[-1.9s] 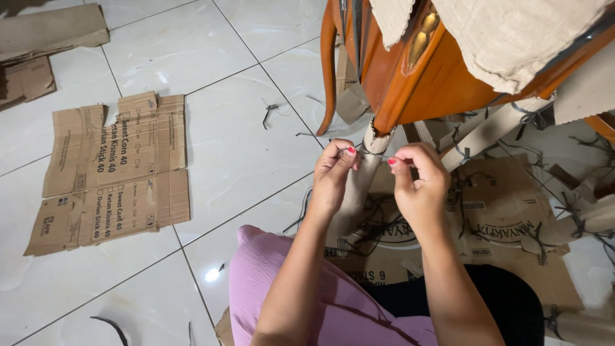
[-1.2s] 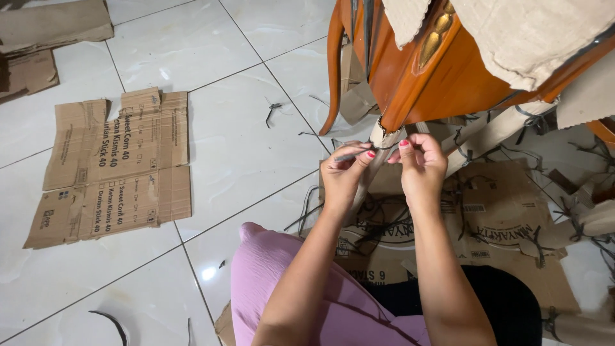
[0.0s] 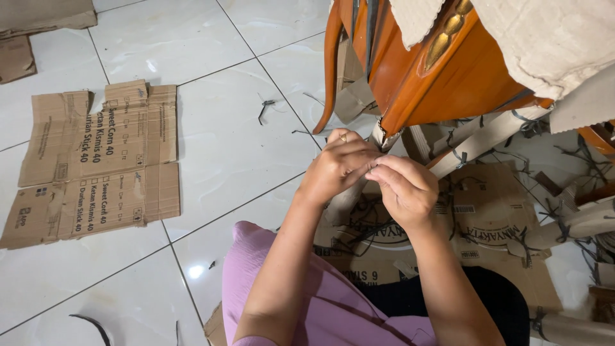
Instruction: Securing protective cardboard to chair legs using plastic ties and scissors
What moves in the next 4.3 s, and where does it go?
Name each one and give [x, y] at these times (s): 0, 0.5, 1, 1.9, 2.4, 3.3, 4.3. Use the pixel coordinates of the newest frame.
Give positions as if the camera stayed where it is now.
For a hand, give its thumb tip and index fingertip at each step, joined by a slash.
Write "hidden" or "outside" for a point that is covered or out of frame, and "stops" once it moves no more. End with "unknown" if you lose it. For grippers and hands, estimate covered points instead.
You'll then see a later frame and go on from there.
left hand: [383, 162]/[381, 164] [378, 158]/[381, 161] [374, 154]/[370, 160] [377, 156]/[373, 161] [372, 154]/[371, 159] [369, 171]/[368, 176] [377, 153]/[377, 141]
right hand: [369, 167]/[369, 172] [385, 156]/[379, 159] [378, 163]/[378, 154] [374, 163]/[381, 161] [384, 156]/[390, 154] [375, 167]/[376, 152] [387, 156]/[379, 161]

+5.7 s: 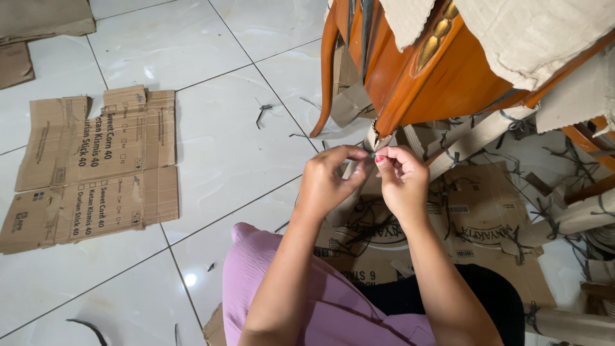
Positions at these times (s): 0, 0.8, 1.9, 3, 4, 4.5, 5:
grey plastic tie: hidden hidden hidden hidden [376, 240] [361, 237] [371, 227]
left hand: [364, 164]/[365, 157] [371, 160]/[369, 158] [363, 162]/[358, 151] [376, 163]/[369, 164] [378, 207]/[339, 179] [344, 208]/[323, 186] [369, 233]/[365, 218]
right hand: [379, 154]/[376, 153] [379, 154]/[373, 153] [376, 150]/[378, 154] [389, 154]/[391, 152] [394, 242]/[392, 236] [375, 232]/[370, 228] [379, 232]/[376, 228]

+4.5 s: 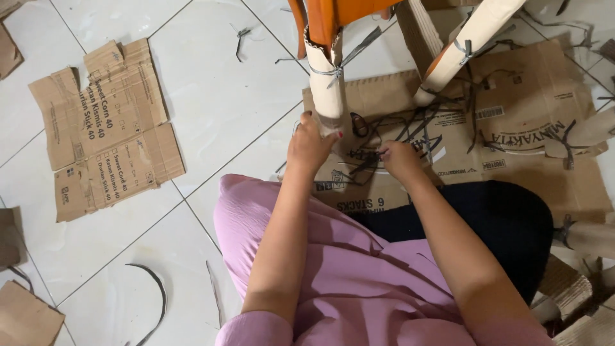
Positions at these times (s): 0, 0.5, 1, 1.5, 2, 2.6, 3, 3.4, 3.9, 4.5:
grey plastic tie: [370, 163] [372, 153] [400, 153] [411, 156] [381, 126] [380, 78] [315, 76] [317, 118] [331, 123] [359, 135]
left hand: [336, 139]/[309, 117] [365, 163]/[362, 146] [375, 149]/[374, 136] [378, 165]/[375, 156] [362, 122]/[358, 124] [321, 106]/[307, 95] [314, 74]/[326, 68] [307, 115]/[310, 124] [323, 123]/[329, 122] [352, 132]/[352, 130]
right hand: [385, 156]/[380, 152] [383, 158]/[380, 153] [411, 140]/[407, 141] [422, 123]/[420, 119] [405, 141]/[405, 133] [415, 97]/[412, 90] [359, 85]/[355, 82] [352, 117]/[354, 99] [346, 124]/[350, 102] [335, 105]/[351, 95]

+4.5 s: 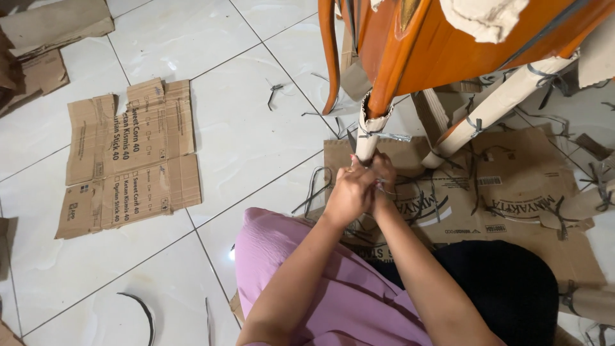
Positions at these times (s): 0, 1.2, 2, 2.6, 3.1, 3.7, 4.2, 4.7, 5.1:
grey plastic tie: [379, 185] [381, 172] [367, 158] [355, 160] [357, 165] [352, 169] [362, 158] [362, 160] [366, 165]
left hand: [375, 182]/[376, 180] [376, 164]/[379, 161] [371, 164]/[368, 166] [347, 160]/[344, 153] [358, 166]/[362, 167] [331, 158]/[333, 154] [327, 139]/[329, 142] [351, 158]/[354, 157] [368, 160]/[365, 159]
right hand: [357, 157]/[371, 151] [387, 178]/[386, 174] [373, 166]/[370, 163] [371, 164]/[360, 165] [364, 171]/[361, 170] [354, 176]/[358, 180] [380, 168]/[386, 176] [373, 170]/[379, 177] [365, 177]/[372, 183]

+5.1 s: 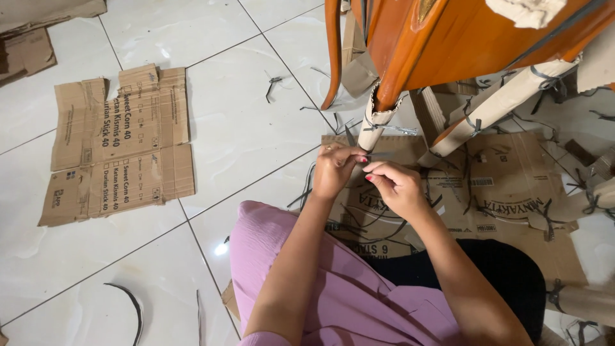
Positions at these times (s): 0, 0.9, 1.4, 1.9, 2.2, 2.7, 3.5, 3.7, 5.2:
grey plastic tie: [366, 161] [356, 152] [356, 151] [356, 152] [355, 154] [357, 153] stops
grey plastic tie: hidden hidden hidden hidden hidden hidden [378, 212] [375, 206] [362, 165]
left hand: [368, 156]/[364, 154] [356, 150]/[342, 140] [355, 156]/[343, 133] [357, 156]/[343, 150] [354, 159]/[346, 154] [346, 149]/[337, 148] [356, 239]/[349, 231] [366, 211]/[371, 191] [336, 147]/[328, 144]
right hand: [366, 172]/[372, 179] [368, 156]/[358, 156] [367, 156]/[361, 157] [362, 162]/[363, 157] [361, 161]/[360, 156] [384, 160]/[383, 154] [381, 213]/[382, 216] [388, 214]/[383, 213] [377, 161]/[382, 167]

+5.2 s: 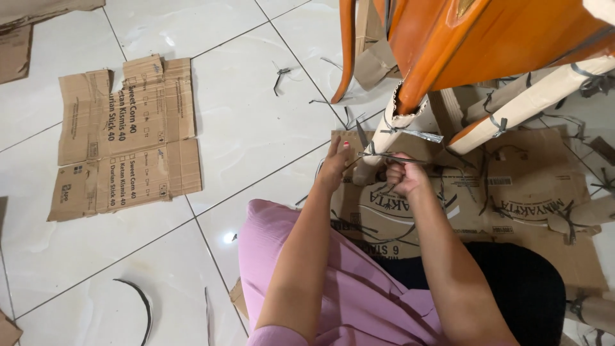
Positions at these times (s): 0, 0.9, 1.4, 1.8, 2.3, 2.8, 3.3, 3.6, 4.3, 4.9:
grey plastic tie: [375, 159] [368, 181] [379, 175] [368, 180] [364, 176] [361, 181] [363, 175] [364, 170] [372, 176] [367, 182]
left hand: [348, 141]/[339, 137] [353, 188]/[354, 189] [371, 178]/[381, 178] [364, 178]/[369, 180] [360, 174]/[363, 171] [351, 182]/[350, 180] [352, 168]/[354, 176] [345, 167]/[352, 168] [368, 175]/[365, 178] [365, 178]/[361, 175]
right hand: [390, 154]/[395, 160] [383, 174]/[379, 172] [376, 187]/[371, 186] [375, 181]/[372, 177] [372, 176]/[368, 177] [373, 182]/[369, 181] [372, 177]/[372, 174] [378, 169]/[378, 167] [381, 178]/[378, 174] [367, 187]/[368, 182]

